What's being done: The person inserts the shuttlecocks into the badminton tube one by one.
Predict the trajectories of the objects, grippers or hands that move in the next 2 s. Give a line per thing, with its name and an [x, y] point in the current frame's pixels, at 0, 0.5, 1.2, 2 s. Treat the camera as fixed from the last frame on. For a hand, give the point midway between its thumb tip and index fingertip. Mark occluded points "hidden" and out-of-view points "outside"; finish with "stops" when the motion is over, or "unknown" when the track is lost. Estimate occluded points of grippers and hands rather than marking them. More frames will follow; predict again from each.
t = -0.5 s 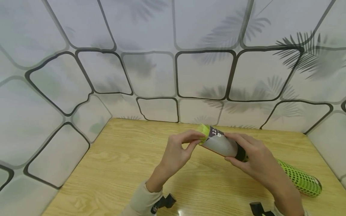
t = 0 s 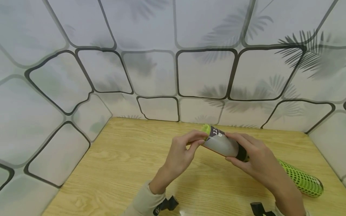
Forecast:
left hand: [206, 139] [207, 141] [208, 142] [189, 134]
right hand: [225, 147] [226, 148] [226, 150] [216, 150]

